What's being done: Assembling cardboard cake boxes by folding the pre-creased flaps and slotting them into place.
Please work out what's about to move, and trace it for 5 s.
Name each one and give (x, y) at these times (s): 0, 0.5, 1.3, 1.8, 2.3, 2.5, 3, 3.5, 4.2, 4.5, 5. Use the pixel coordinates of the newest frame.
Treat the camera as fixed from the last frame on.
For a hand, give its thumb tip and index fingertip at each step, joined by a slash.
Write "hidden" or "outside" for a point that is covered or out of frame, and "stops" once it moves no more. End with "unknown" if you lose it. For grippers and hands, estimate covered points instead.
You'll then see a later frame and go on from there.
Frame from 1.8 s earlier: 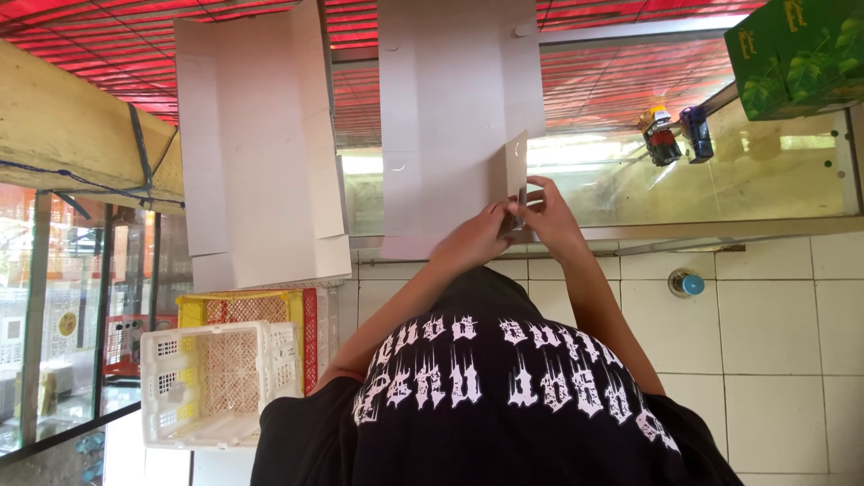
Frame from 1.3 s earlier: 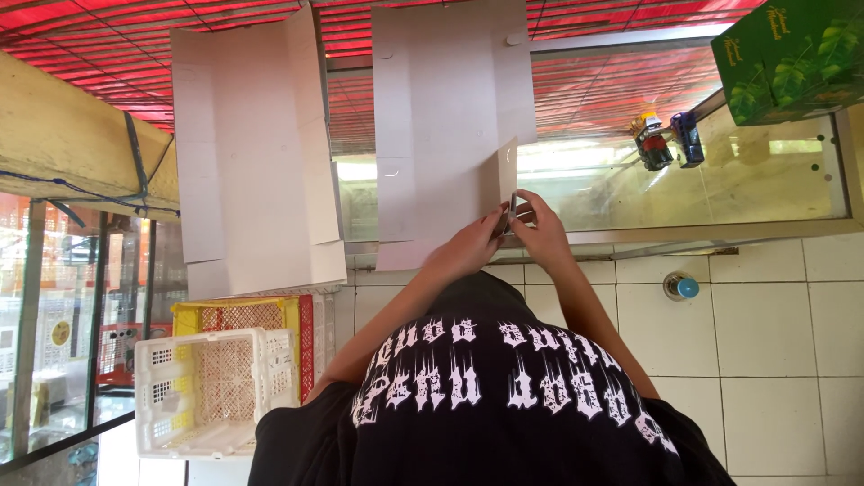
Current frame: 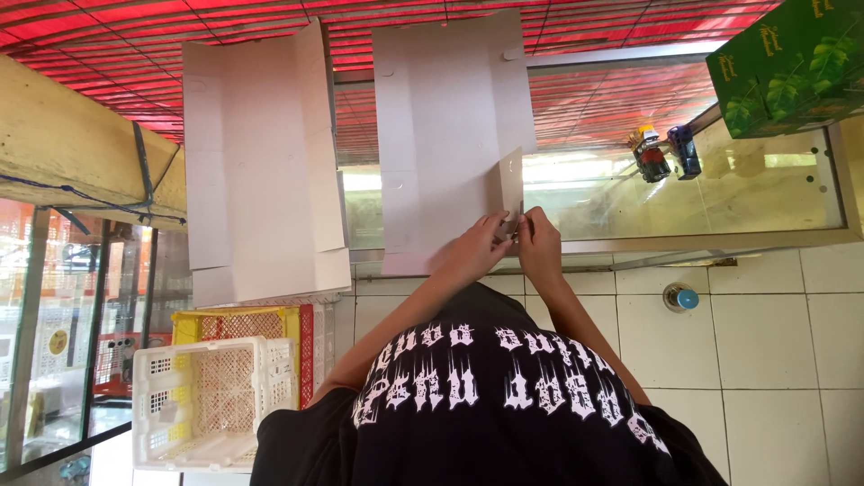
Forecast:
grey flat cardboard box blank: (452, 146) (459, 146) (454, 148) (457, 149) (455, 146) (455, 146) (456, 147) (465, 150) (448, 156) (381, 152) (348, 173)
stack of flat cardboard box blanks: (265, 167) (265, 167) (265, 167) (265, 167) (265, 167) (265, 167) (265, 167) (252, 169) (253, 168) (204, 154) (160, 172)
left hand: (508, 242)/(504, 214) (512, 249)/(506, 241) (508, 249)/(509, 239) (508, 245)/(503, 241) (497, 236)/(494, 234) (513, 266)/(508, 223) (507, 290)/(517, 256) (356, 203)/(302, 183) (281, 185)/(280, 184) (201, 172)/(193, 160) (152, 187)/(135, 174)
right hand: (522, 216)/(524, 226) (524, 216)/(526, 229) (524, 222)/(527, 234) (522, 222)/(523, 234) (539, 215)/(537, 231) (531, 222)/(534, 234) (516, 212)/(536, 216) (530, 208)/(534, 200) (513, 210)/(515, 200) (430, 191)/(432, 175) (402, 227)/(402, 210)

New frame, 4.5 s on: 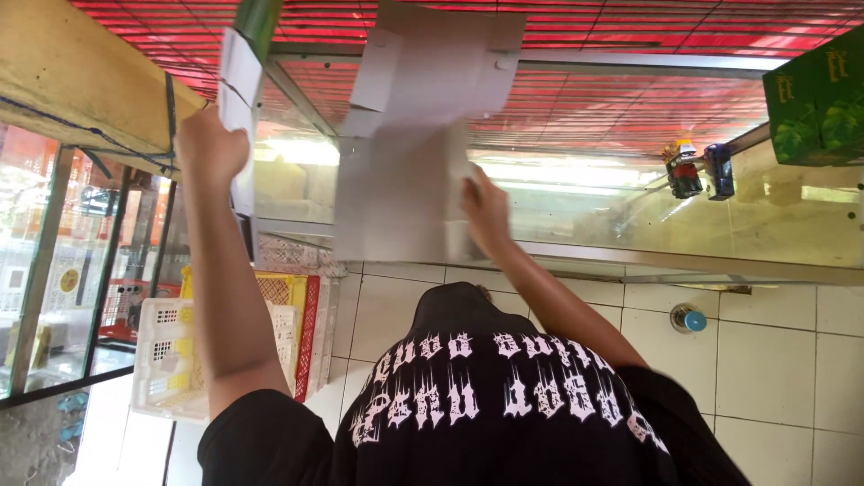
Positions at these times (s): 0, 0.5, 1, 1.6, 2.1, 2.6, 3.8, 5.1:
grey flat cardboard box blank: (419, 135) (383, 152) (325, 137) hidden hidden hidden hidden hidden
stack of flat cardboard box blanks: (243, 115) (198, 128) (191, 120) (302, 143) stops
cardboard cake box blank with two holes: hidden hidden hidden (311, 142) (315, 143) (314, 144) (296, 149) (498, 139)
left hand: (237, 132)/(230, 119) (188, 141)/(172, 126) (184, 158)/(175, 140) (375, 191)/(354, 174) (371, 190)/(357, 174) (373, 191)/(357, 159) (294, 167)/(299, 161) (543, 264)/(547, 258)
right hand: (463, 182)/(467, 166) (430, 215)/(431, 198) (380, 191)/(380, 182) (424, 196)/(416, 186) (474, 207)/(462, 204) (475, 208)/(462, 204) (478, 209)/(465, 203) (574, 219)/(558, 215)

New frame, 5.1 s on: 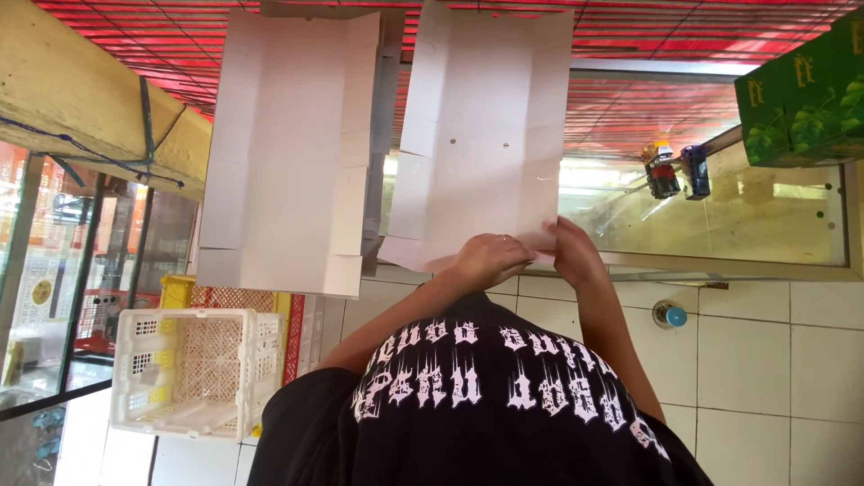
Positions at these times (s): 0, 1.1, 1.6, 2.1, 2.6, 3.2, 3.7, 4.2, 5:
left hand: (527, 265)/(531, 259) (523, 229)/(507, 239) (535, 233)/(525, 235) (527, 229)/(520, 233) (530, 234)/(518, 239) (529, 238)/(513, 243) (525, 235)/(517, 238) (522, 236)/(519, 235) (516, 238)/(517, 234)
right hand: (556, 220)/(541, 216) (532, 240)/(528, 244) (541, 227)/(537, 232) (539, 227)/(537, 233) (535, 228)/(534, 236) (531, 233)/(532, 242) (534, 233)/(537, 241) (533, 229)/(536, 238) (525, 228)/(524, 238)

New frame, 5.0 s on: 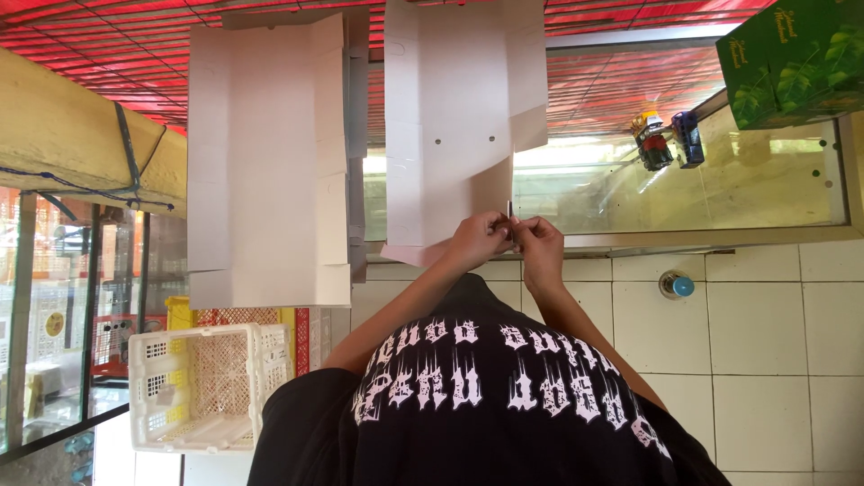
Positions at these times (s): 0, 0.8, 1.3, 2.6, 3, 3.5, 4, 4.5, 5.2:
left hand: (507, 230)/(508, 225) (506, 224)/(508, 229) (512, 224)/(517, 223) (417, 232)/(417, 223) (426, 234)/(431, 234) (434, 238)/(425, 236) (449, 236)/(447, 248) stops
right hand: (514, 219)/(515, 229) (514, 241)/(510, 224) (524, 244)/(521, 221) (454, 269)/(456, 260) (457, 256)/(465, 256) (463, 251)/(465, 250) (460, 249)/(459, 238) stops

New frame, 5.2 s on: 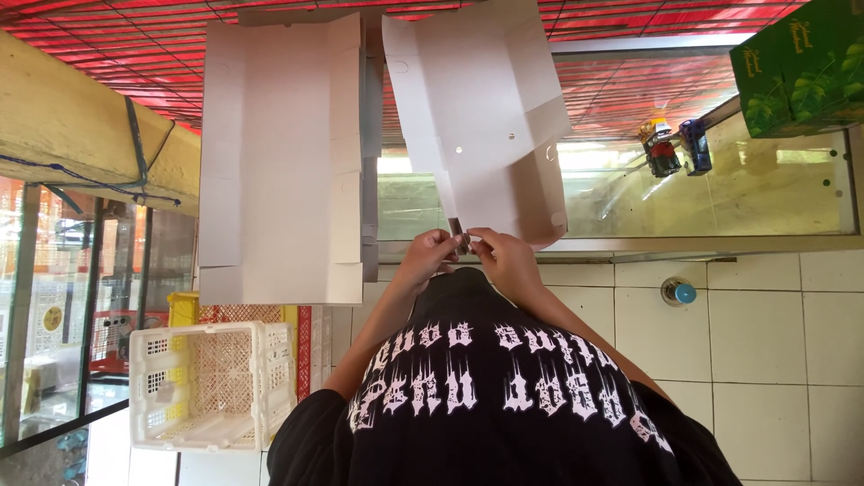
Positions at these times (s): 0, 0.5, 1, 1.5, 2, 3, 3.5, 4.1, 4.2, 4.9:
cardboard cake box blank with two holes: (485, 142) (482, 143) (481, 144) (481, 145) (480, 148) (472, 157) (470, 157) (476, 154) stops
left hand: (458, 237)/(455, 245) (458, 240)/(457, 250) (456, 241)/(454, 252) (447, 241)/(450, 247) (450, 250)/(453, 252) (445, 245)/(435, 259) (440, 249)/(432, 252) (450, 208)/(429, 175) (474, 193)/(470, 157) (541, 136)/(547, 121)
right hand: (473, 247)/(470, 233) (469, 242)/(467, 231) (462, 245)/(460, 237) (458, 248)/(456, 239) (458, 254)/(455, 244) (446, 251)/(448, 254) (443, 251)/(440, 253) (537, 183)/(556, 173) (533, 187)/(551, 176) (534, 182)/(536, 177)

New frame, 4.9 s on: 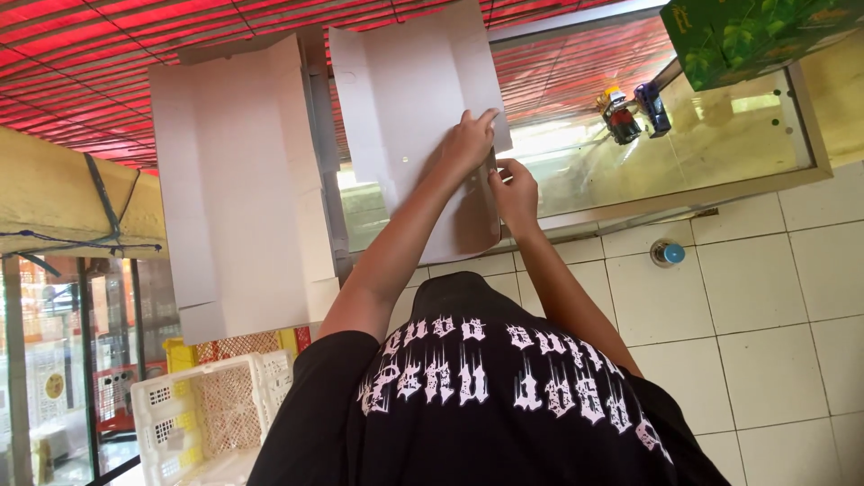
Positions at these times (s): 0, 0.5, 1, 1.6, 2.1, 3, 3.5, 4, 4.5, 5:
cardboard cake box blank with two holes: (429, 149) (429, 149) (426, 156) (423, 163) (425, 165) (427, 166) (419, 170) (422, 166) (427, 164) (430, 162)
left hand: (493, 125)/(496, 109) (467, 123)/(462, 115) (463, 147)/(465, 137) (471, 181)/(469, 179) (477, 187)/(474, 167) (478, 187)/(475, 166) (461, 170)/(460, 163) (465, 167)/(471, 167) (471, 169)/(477, 168) (474, 172)/(482, 173)

